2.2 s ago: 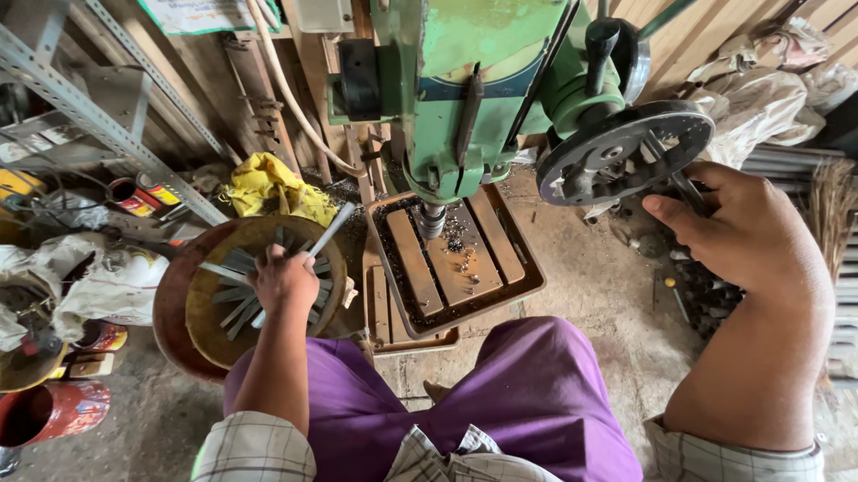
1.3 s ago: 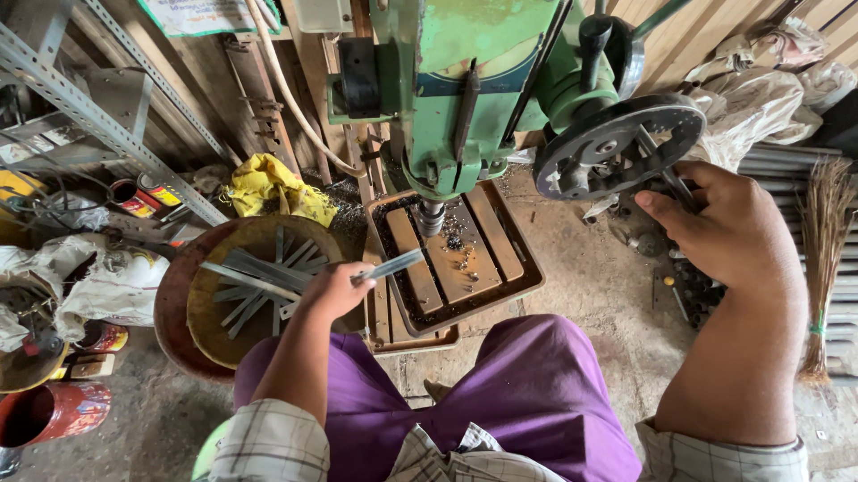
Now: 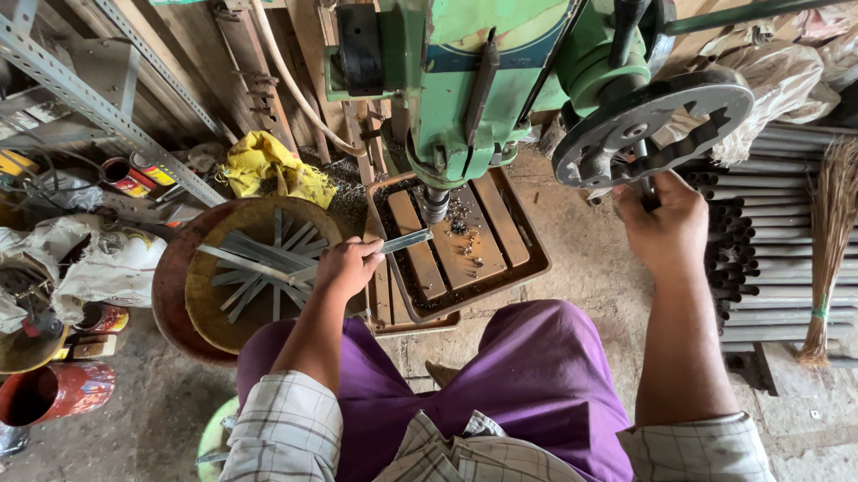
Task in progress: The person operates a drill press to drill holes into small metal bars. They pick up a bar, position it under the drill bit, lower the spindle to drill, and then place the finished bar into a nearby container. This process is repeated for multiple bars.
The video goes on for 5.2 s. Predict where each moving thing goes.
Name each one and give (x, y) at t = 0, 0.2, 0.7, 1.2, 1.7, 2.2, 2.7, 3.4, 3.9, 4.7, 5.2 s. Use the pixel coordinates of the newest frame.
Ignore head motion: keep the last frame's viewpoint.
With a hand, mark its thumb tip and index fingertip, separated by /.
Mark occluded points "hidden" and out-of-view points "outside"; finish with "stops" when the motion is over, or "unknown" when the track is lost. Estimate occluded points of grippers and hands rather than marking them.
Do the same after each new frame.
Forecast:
flat metal bar: (362, 254) (361, 255) (362, 254) (361, 255) (361, 252) (362, 252) (364, 252) (179, 407) hidden hidden hidden
drill press feed lever: (643, 170) (644, 169) (632, 166) (621, 164) (616, 158) (614, 162) (677, 178) hidden hidden hidden (529, 161)
left hand: (381, 255)/(380, 243) (381, 255)/(380, 243) (381, 255)/(381, 243) (382, 256)/(380, 242) (382, 254)/(380, 241) (384, 253)/(380, 242) (383, 253)/(381, 240) (188, 408)/(174, 407) (180, 388)/(175, 389) (288, 280)/(284, 284) (257, 288)/(268, 293)
right hand: (622, 187)/(625, 182) (625, 188)/(625, 182) (623, 177)/(626, 162) (615, 169)/(617, 172) (613, 167)/(616, 163) (610, 167)/(613, 160) (677, 191)/(689, 180) (355, 304)/(346, 295) (259, 312)/(250, 295) (270, 301)/(267, 288) (270, 303)/(269, 291)

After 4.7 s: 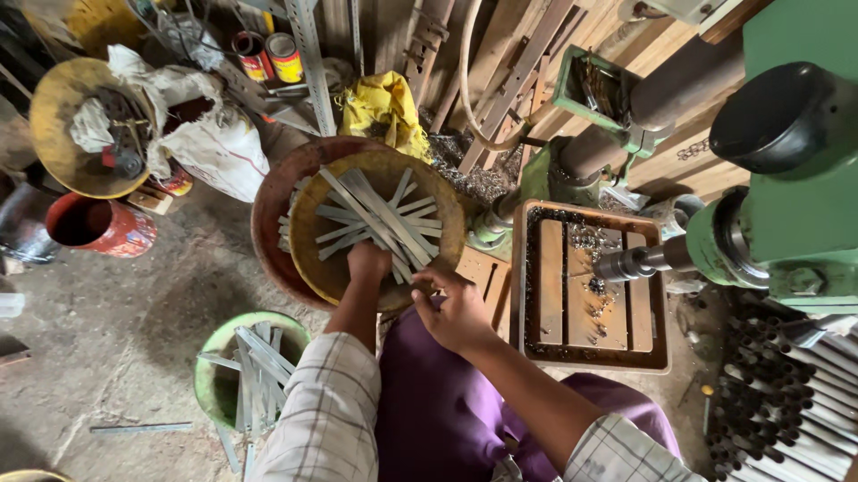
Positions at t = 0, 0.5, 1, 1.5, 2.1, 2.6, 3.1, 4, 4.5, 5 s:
narrow flat metal bar: hidden hidden (351, 244) (514, 291) (511, 283) stops
drill press feed lever: hidden (839, 328) (839, 328) (839, 328) outside outside outside outside outside outside
left hand: (386, 251)/(378, 251) (360, 247)/(366, 255) (351, 286)/(337, 268) (523, 299)/(518, 284) (517, 290)/(514, 282) (520, 290)/(516, 280) (519, 292)/(515, 282) (524, 292)/(525, 279) stops
right hand: (416, 294)/(416, 278) (416, 296)/(418, 281) (454, 331)/(451, 318) outside outside outside outside outside outside outside/(856, 374)

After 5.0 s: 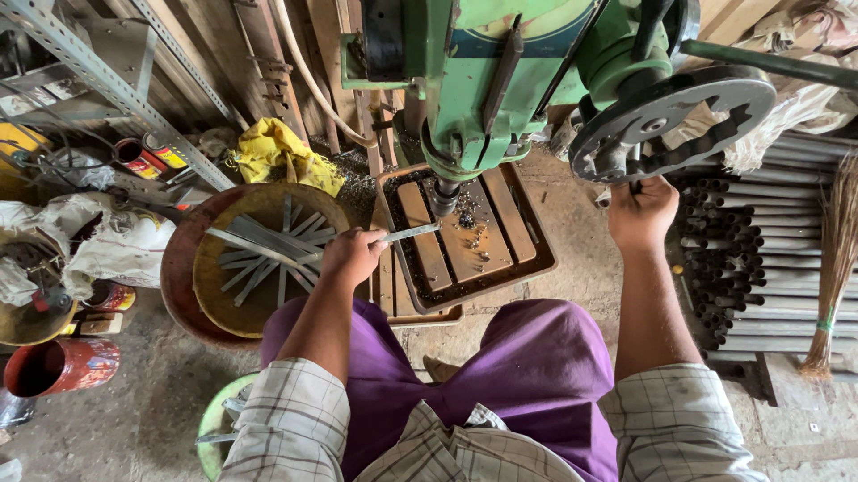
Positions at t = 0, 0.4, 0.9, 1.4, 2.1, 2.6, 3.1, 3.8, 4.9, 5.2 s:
narrow flat metal bar: (375, 241) (374, 241) (375, 241) (375, 244) (362, 230) (383, 250) (381, 245) (383, 242) (378, 245) (377, 245)
drill press feed lever: (634, 162) (632, 160) (625, 156) (678, 170) (690, 173) (682, 176) (680, 174) (679, 177) (641, 170) (640, 170)
left hand: (384, 242)/(383, 234) (384, 242)/(384, 235) (382, 242)/(383, 235) (380, 249)/(382, 241) (357, 231)/(368, 232) (396, 245)/(380, 249) (397, 240)/(389, 242) (397, 238)/(389, 241) (397, 244)/(387, 241) (392, 249)/(388, 245)
right hand: (614, 167)/(617, 182) (611, 167)/(614, 180) (609, 171)/(604, 189) (661, 191)/(665, 209) (665, 196)/(672, 212) (652, 195)/(657, 204) (654, 195)/(657, 204) (652, 196)/(652, 201) (625, 180)/(624, 194) (624, 173)/(620, 189)

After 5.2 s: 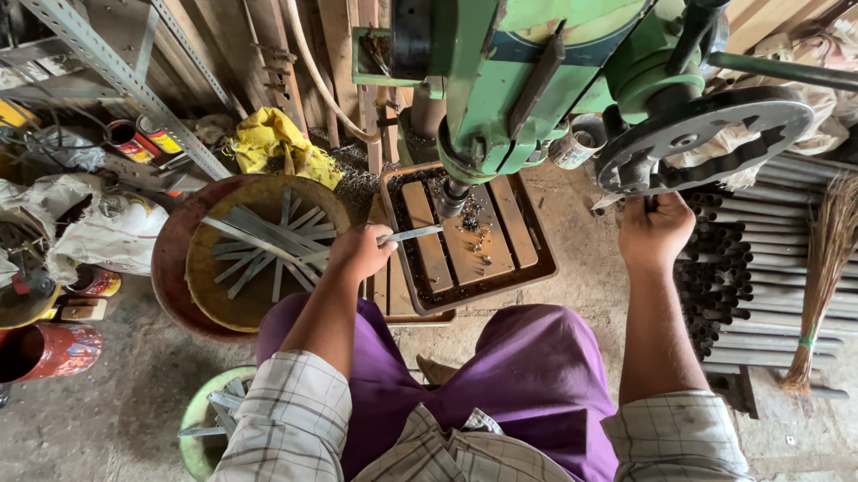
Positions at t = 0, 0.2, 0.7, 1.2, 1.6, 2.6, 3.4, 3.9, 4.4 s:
narrow flat metal bar: (381, 241) (381, 241) (381, 241) (382, 241) (383, 241) (339, 253) hidden hidden hidden
flat metal bar: (257, 242) (257, 242) (257, 242) (257, 242) (257, 242) (257, 242) (257, 242) (238, 242) (321, 238)
drill press feed lever: (652, 179) (652, 180) (647, 182) (645, 183) (644, 183) (753, 201) hidden hidden (779, 200)
left hand: (395, 246)/(391, 242) (394, 244)/(391, 239) (394, 244)/(392, 238) (395, 244)/(393, 240) (396, 243)/(394, 239) (357, 248)/(351, 244) (252, 265)/(248, 267) (249, 239)/(247, 240) (329, 235)/(318, 235)
right hand: (635, 182)/(631, 197) (637, 180)/(632, 194) (634, 182)/(628, 184) (637, 180)/(631, 200) (634, 184)/(629, 201) (754, 239)/(771, 224) (291, 273)/(288, 257) (304, 273)/(302, 263) (369, 294)/(366, 278)

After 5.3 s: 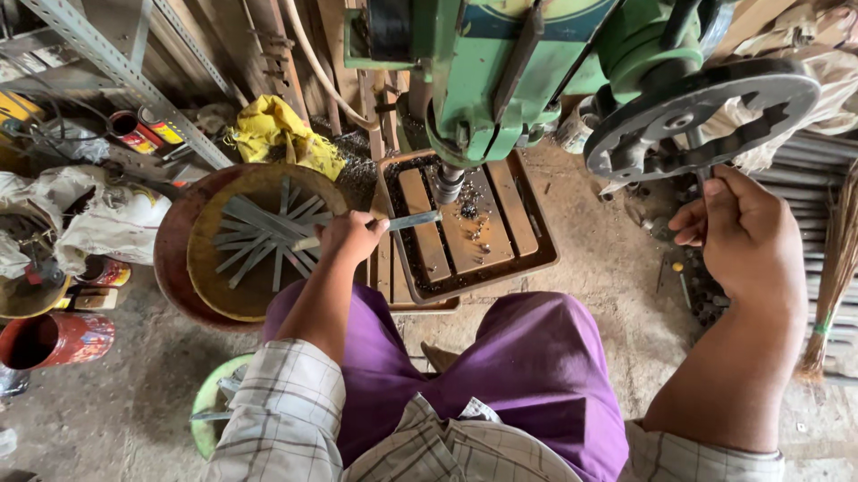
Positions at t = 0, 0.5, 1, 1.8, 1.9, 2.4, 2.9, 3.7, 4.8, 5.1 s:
flat metal bar: (367, 229) (364, 231) (368, 230) (368, 228) (368, 228) (369, 228) (367, 235) (344, 212) (360, 200) (368, 230)
drill press feed lever: (701, 163) (663, 165) (657, 161) (643, 146) (643, 146) (641, 148) (636, 156) (681, 165) stops
left hand: (387, 222)/(375, 224) (385, 223)/(377, 224) (386, 222)/(374, 226) (391, 228)/(387, 224) (391, 228)/(387, 224) (391, 227)/(386, 224) (393, 233)/(388, 226) (348, 215)/(345, 213) (355, 225)/(375, 180) (369, 229)/(385, 214)
right hand: (711, 182)/(691, 179) (635, 180)/(626, 186) (640, 168)/(647, 198) (631, 157)/(635, 179) (630, 156)/(635, 178) (631, 162)/(632, 168) (614, 170)/(621, 159) (656, 189)/(662, 196) (649, 188)/(653, 189) (648, 187)/(655, 189)

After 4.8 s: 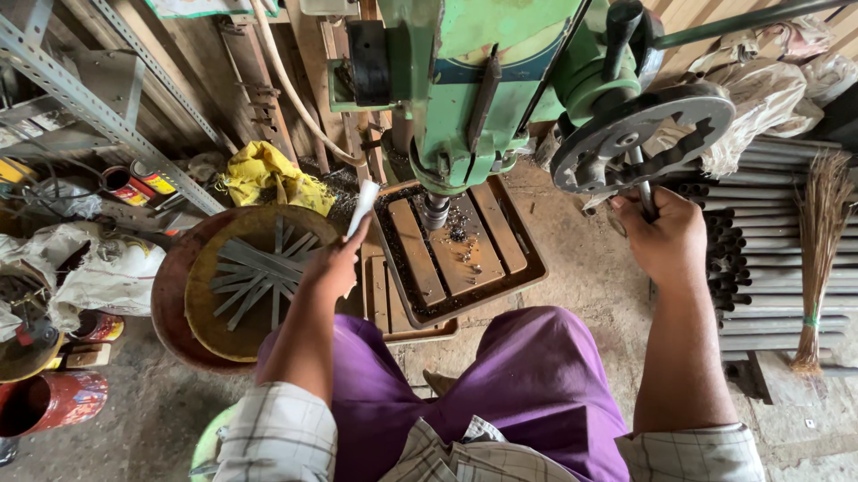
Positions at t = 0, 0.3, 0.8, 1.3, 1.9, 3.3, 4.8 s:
flat metal bar: (351, 233) (361, 261) (361, 263) (363, 262) (362, 263) (362, 261) (237, 327)
drill press feed lever: (642, 181) (644, 179) (643, 180) (639, 182) (632, 177) (618, 174) hidden
left hand: (348, 258)/(365, 213) (362, 261)/(377, 244) (370, 257)/(380, 250) (373, 257)/(381, 250) (374, 257)/(381, 250) (374, 255)/(381, 250) (230, 339)/(233, 331)
right hand: (620, 201)/(624, 202) (619, 200)/(626, 202) (616, 198)/(622, 202) (613, 198)/(618, 204) (613, 194)/(621, 213) (608, 178)/(612, 187) (461, 271)/(467, 256)

